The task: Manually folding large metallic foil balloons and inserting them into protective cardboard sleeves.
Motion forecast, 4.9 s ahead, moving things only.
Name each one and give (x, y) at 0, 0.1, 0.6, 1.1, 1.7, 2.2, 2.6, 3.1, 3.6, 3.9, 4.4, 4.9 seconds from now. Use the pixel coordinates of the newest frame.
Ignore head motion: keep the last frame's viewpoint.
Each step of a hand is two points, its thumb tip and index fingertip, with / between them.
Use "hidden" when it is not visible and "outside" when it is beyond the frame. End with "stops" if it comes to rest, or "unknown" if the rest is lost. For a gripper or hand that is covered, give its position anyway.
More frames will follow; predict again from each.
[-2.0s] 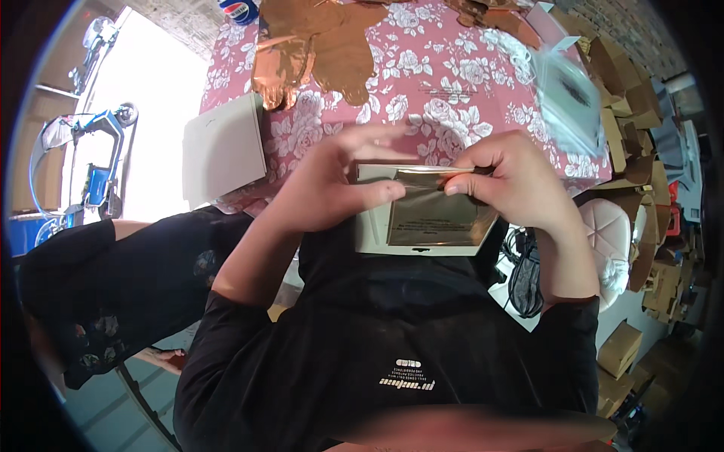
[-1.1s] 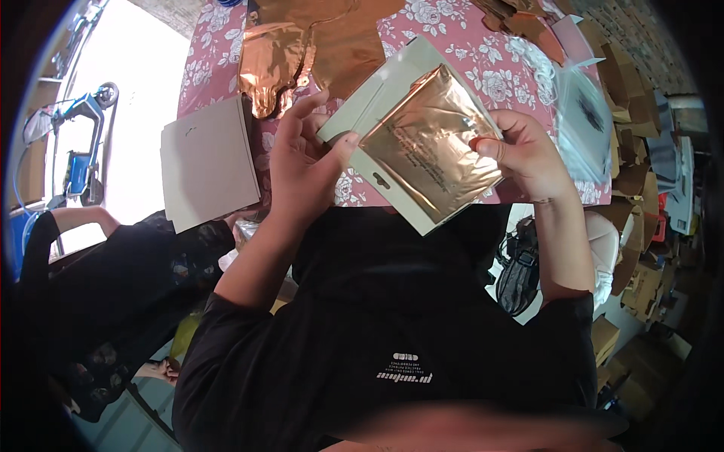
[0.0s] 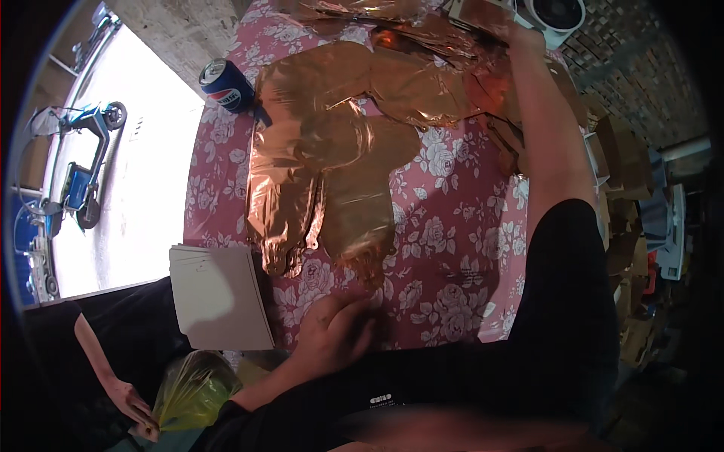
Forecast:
copper foil letter A balloon: (416, 90) (416, 90) hidden hidden hidden hidden hidden hidden (448, 109) (440, 117) (403, 131) (429, 183)
left hand: (370, 323)/(369, 302) (372, 323)/(372, 301) (368, 345)/(368, 348) (286, 387)/(281, 380) (213, 355)/(231, 345) (318, 408)/(327, 395) (363, 414)/(361, 409) (419, 175)/(418, 153) (406, 107)/(396, 93) (391, 116)/(387, 109) (376, 95)/(364, 91) (376, 228)/(363, 220)
right hand: (513, 17)/(520, 27) (516, 15)/(529, 27) (445, 184)/(448, 186) (376, 364)/(372, 361) (410, 342)/(410, 340) (322, 407)/(305, 379) (316, 390)/(305, 368) (426, 340)/(437, 329) (430, 351)/(443, 347) (436, 332)/(446, 330) (415, 152)/(435, 117) (438, 354)/(445, 346)

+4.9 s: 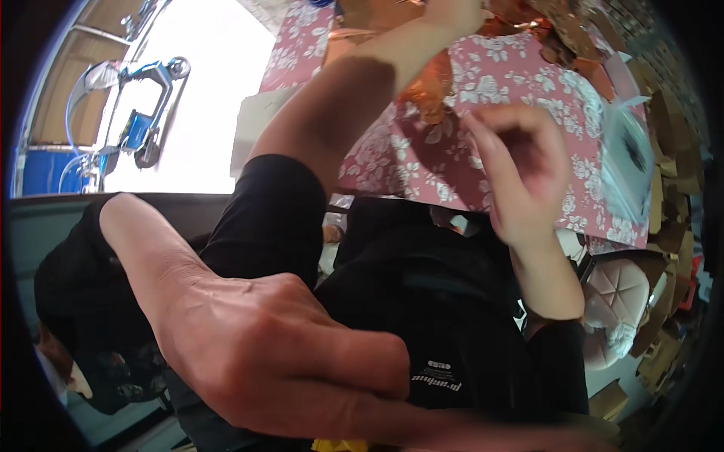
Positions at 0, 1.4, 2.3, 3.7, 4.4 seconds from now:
small yellow snack wrapper: (338, 445) (323, 440) (373, 438) (498, 306) hidden
copper foil letter A balloon: (503, 16) (520, 27) (523, 39) (509, 44) (522, 38)
left hand: (462, 75)/(451, 69) (502, 30)/(495, 25) (511, 32)/(502, 26) (511, 14)/(503, 9) outside
right hand: (520, 135)/(526, 122) (573, 429)/(347, 418) outside (524, 315)/(532, 314) (569, 115)/(580, 105)

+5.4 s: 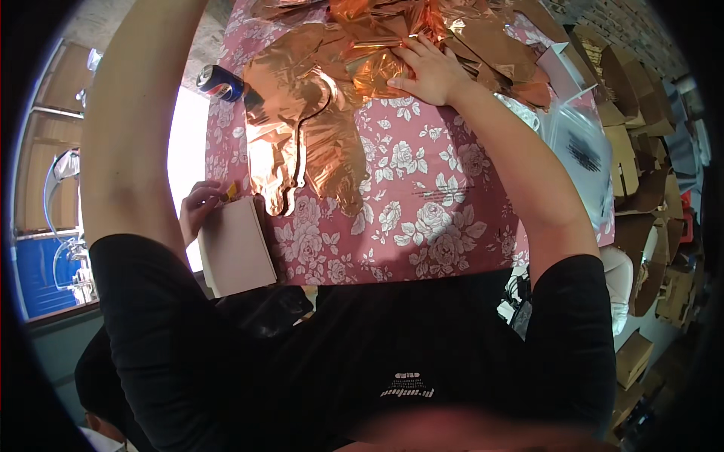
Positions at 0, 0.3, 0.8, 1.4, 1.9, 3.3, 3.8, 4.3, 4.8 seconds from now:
copper foil letter A balloon: hidden hidden (294, 43) (405, 138) (408, 132) (441, 178) (452, 168) (434, 156) (424, 156)
clear plastic bag with printed warning: (443, 192) (443, 192) (443, 192) (443, 192) (443, 192) (443, 192) (443, 192) (461, 280) (651, 198)
right hand: (392, 81)/(399, 45) (393, 65)/(406, 41) (365, 54)/(395, 1) (485, 153)/(482, 128) (458, 194)/(486, 157) (502, 213)/(492, 212) (494, 240)/(534, 216) (491, 278)/(488, 272) (661, 206)/(666, 193)

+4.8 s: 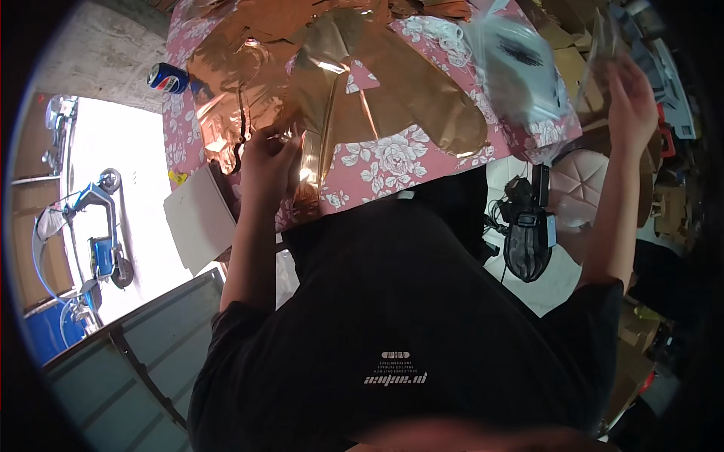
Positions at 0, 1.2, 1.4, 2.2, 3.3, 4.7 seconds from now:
copper foil letter A balloon: (368, 96) (382, 88) stops
large copper foil balloon with valve tab: hidden hidden hidden outside outside (326, 13)
clear plastic bag with printed warning: (600, 66) (523, 73) (520, 58) hidden hidden hidden
left hand: (297, 137)/(291, 132) (357, 119)/(354, 94) (394, 39)/(395, 23) outside outside (310, 26)/(300, 26)
right hand: (613, 71)/(615, 59) (534, 92)/(535, 72) (507, 76)/(510, 57) (421, 8)/outside outside (395, 7)/outside

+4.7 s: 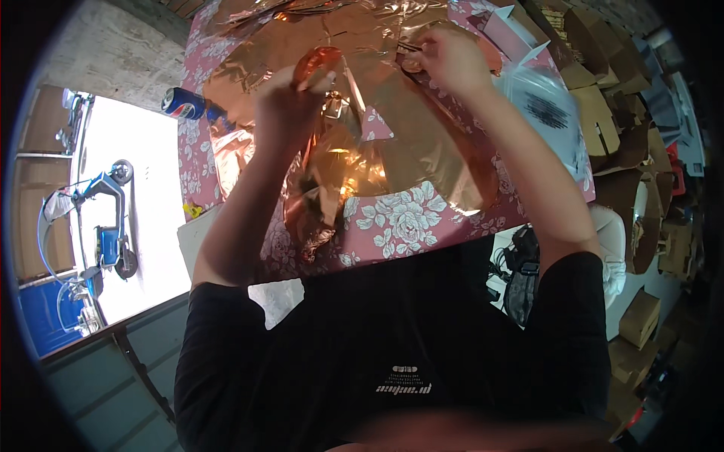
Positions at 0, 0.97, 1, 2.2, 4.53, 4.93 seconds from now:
large copper foil balloon with valve tab: (345, 62) (343, 151) (343, 151) (351, 149) (347, 155) (364, 143)
stack of flat copper foil balloons: (452, 47) (428, 42) (429, 42) (442, 36) (415, 100) (415, 100)
left hand: (328, 78)/(316, 74) (344, 95)/(343, 95) (344, 95)/(343, 94) (340, 95)/(336, 98) (341, 43)/(339, 33) (339, 45)/(343, 46)
right hand: (419, 52)/(427, 42) (447, 47)/(440, 46) (449, 51)/(440, 50) (448, 11)/(455, 5) unknown

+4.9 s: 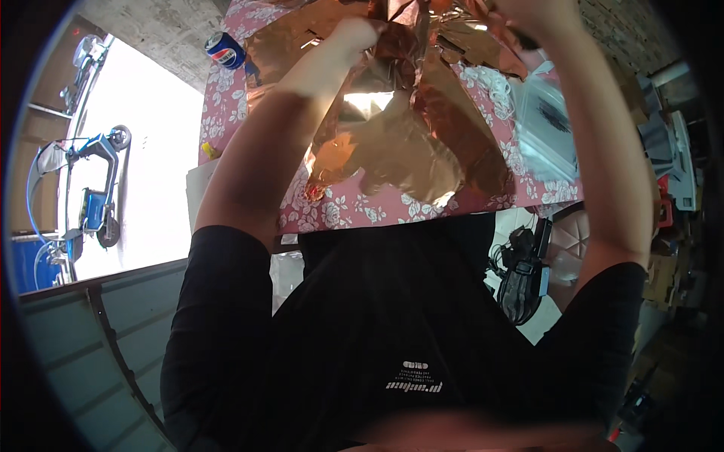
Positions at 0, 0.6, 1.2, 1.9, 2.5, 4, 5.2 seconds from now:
large copper foil balloon with valve tab: (390, 119) (404, 116) (378, 127) (376, 139) (367, 124) (408, 136) (400, 129)
left hand: (385, 29)/(386, 31) (380, 57)/(371, 56) (323, 61)/(317, 75) (343, 61)/(339, 60) (339, 34)/(337, 42) (362, 72)/(349, 72) (275, 85)/(276, 61)
right hand: outside (417, 208)/(407, 196) (441, 179)/(455, 143) (425, 176)/(443, 128) (414, 186)/(413, 166) (472, 183)/(479, 165) (485, 185)/(496, 168)

